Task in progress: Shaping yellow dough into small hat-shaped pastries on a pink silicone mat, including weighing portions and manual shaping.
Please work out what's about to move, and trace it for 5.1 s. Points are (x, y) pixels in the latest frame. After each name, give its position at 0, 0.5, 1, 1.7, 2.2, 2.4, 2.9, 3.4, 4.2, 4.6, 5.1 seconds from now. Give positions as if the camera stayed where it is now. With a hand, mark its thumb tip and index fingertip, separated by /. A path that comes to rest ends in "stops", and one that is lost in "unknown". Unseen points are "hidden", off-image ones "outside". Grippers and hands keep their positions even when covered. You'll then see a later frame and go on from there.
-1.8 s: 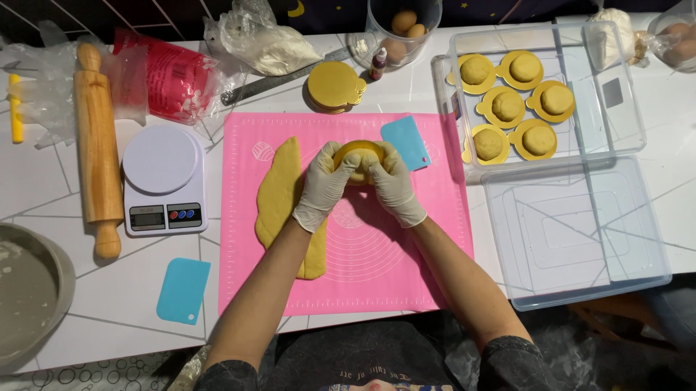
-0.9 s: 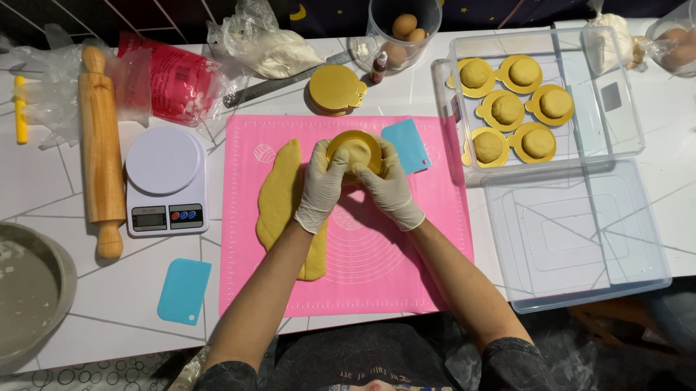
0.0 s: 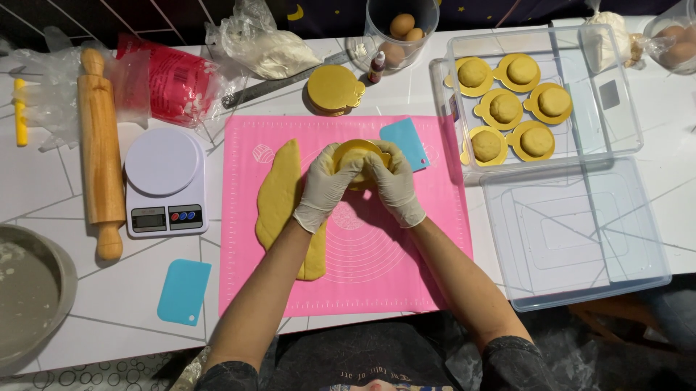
left hand: (367, 160)/(357, 148) (373, 168)/(357, 152) (357, 156)/(350, 151) (366, 159)/(360, 151) (356, 152)/(347, 146) (367, 156)/(356, 142) (355, 150)/(348, 133) (364, 160)/(351, 139) (355, 158)/(347, 148) (373, 167)/(359, 142) (365, 161)/(352, 143)
right hand: (368, 149)/(374, 141) (369, 147)/(373, 146) (375, 149)/(371, 140) (357, 158)/(365, 145) (349, 158)/(356, 145) (358, 152)/(363, 144) (354, 161)/(368, 133) (355, 159)/(363, 137) (359, 155)/(362, 150) (362, 149)/(366, 149) (368, 151)/(368, 150)

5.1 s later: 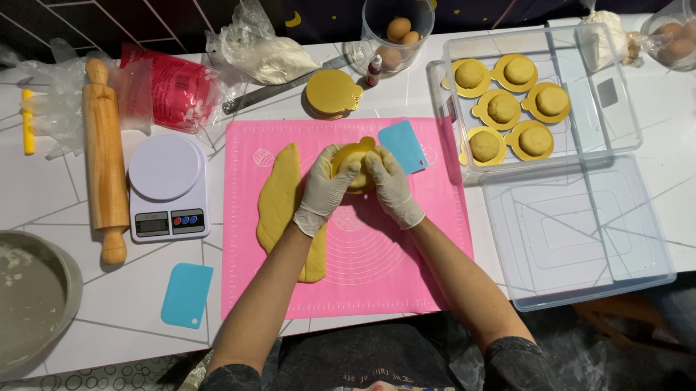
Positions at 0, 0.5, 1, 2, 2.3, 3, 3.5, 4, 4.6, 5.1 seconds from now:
left hand: (363, 163)/(350, 146) (350, 156)/(341, 152) (358, 159)/(355, 146) (360, 162)/(351, 142) (362, 166)/(350, 145) (332, 147)/(339, 136) (340, 150)/(332, 139) (359, 158)/(351, 155) (361, 156)/(355, 155) (371, 172)/(357, 153)
right hand: (365, 153)/(366, 152) (342, 178)/(352, 155) (361, 155)/(368, 149) (363, 150)/(369, 143) (368, 153)/(366, 146) (357, 168)/(368, 129) (346, 174)/(369, 135) (360, 162)/(375, 138) (357, 161)/(364, 150) (367, 151)/(368, 150)

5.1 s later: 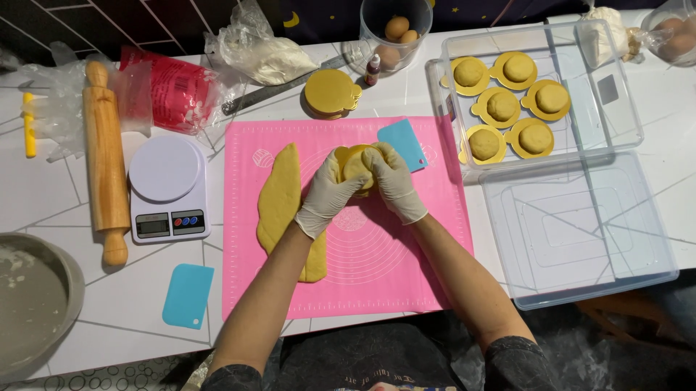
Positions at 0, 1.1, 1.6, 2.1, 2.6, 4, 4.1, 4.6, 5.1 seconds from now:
yellow dough pastry on round gold base: (359, 164) (351, 168) (355, 168) (349, 161) (346, 163) stops
left hand: (370, 172)/(356, 153) (366, 163)/(354, 154) (360, 162)/(356, 150) (356, 164)/(345, 144) (355, 165)/(344, 145) (358, 167)/(344, 147) stops
right hand: (366, 151)/(367, 150) (384, 159)/(350, 150) (387, 152)/(359, 144) (389, 154)/(364, 137) (385, 161)/(359, 138) (380, 162)/(352, 145) (381, 162)/(353, 143) (381, 164)/(356, 139) (375, 167)/(348, 145)

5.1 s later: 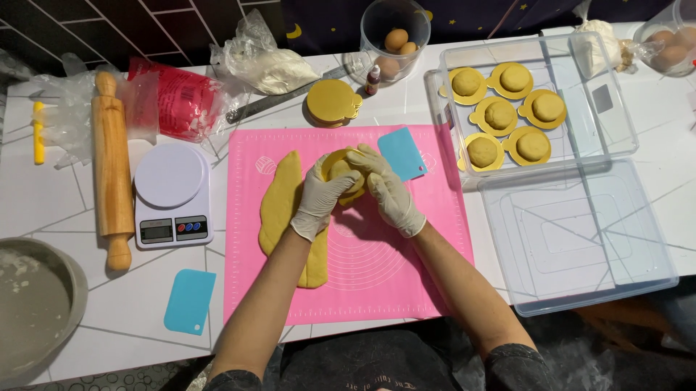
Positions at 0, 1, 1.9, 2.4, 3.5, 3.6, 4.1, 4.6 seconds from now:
yellow dough pastry on round gold base: (345, 173) (349, 171) (355, 161) (354, 170) (357, 171) (362, 162) (358, 167) (358, 160)
left hand: (362, 174)/(346, 154) (356, 170)/(338, 153) (351, 164)/(343, 143) (345, 163)/(348, 149) (339, 157)/(341, 142) (348, 162)/(345, 139) (377, 188)/(355, 141) (353, 163)/(350, 140)
right hand: (375, 173)/(349, 152) (376, 173)/(355, 150) (381, 168)/(368, 138) (378, 166)/(362, 145) (378, 161)/(366, 145) (382, 158)/(374, 137) (376, 163)/(366, 143) (378, 164)/(374, 135)

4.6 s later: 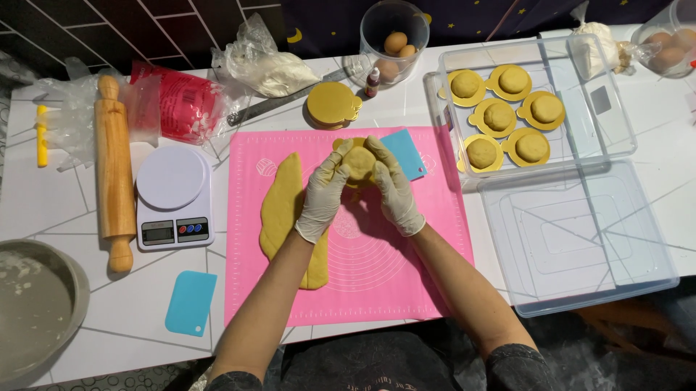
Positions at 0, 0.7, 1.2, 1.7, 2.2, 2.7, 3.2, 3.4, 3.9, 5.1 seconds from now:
yellow dough pastry on round gold base: (358, 162) (352, 171) (356, 174) (361, 168) (357, 162) (353, 160) (350, 163) (348, 165) (353, 164) (580, 63)
left hand: (352, 165)/(350, 142) (351, 163)/(342, 158) (360, 170)/(350, 163) (362, 162)/(358, 148) (359, 165)/(346, 152) (359, 165)/(343, 150) (356, 163)/(343, 153) (349, 159)/(339, 155) (326, 153)/(334, 141) (332, 220)/(312, 187)
right hand: (377, 165)/(373, 137) (360, 166)/(366, 149) (359, 167)/(363, 153) (382, 152)/(371, 143) (359, 162)/(366, 145) (354, 164)/(364, 146) (353, 162)/(361, 142) (352, 161)/(357, 143) (367, 153)/(371, 148) (597, 67)/(604, 64)

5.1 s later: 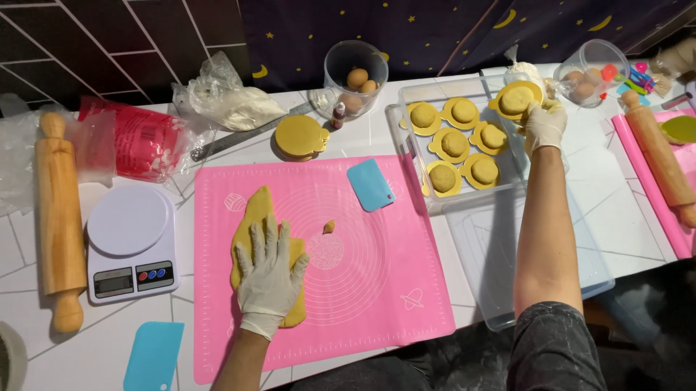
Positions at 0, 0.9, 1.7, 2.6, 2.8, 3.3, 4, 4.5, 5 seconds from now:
yellow dough pastry on round gold base: (518, 100) (501, 104) (499, 108) (494, 122) stops
left hand: (306, 256)/(284, 223) (305, 253)/(284, 221) (305, 256)/(284, 224) (280, 250)/(267, 225) (304, 266)/(287, 233) (310, 265)/(300, 243) (169, 298)/(138, 282) (169, 281)/(146, 280) (340, 250)/(330, 243)
right hand: (531, 103)/(536, 101) (517, 114)/(514, 105) (515, 125)/(509, 108) (334, 249)/(330, 229) (317, 238)/(312, 224) (322, 246)/(321, 233) (324, 244)/(324, 233) (323, 242)/(324, 227) (328, 246)/(335, 219)

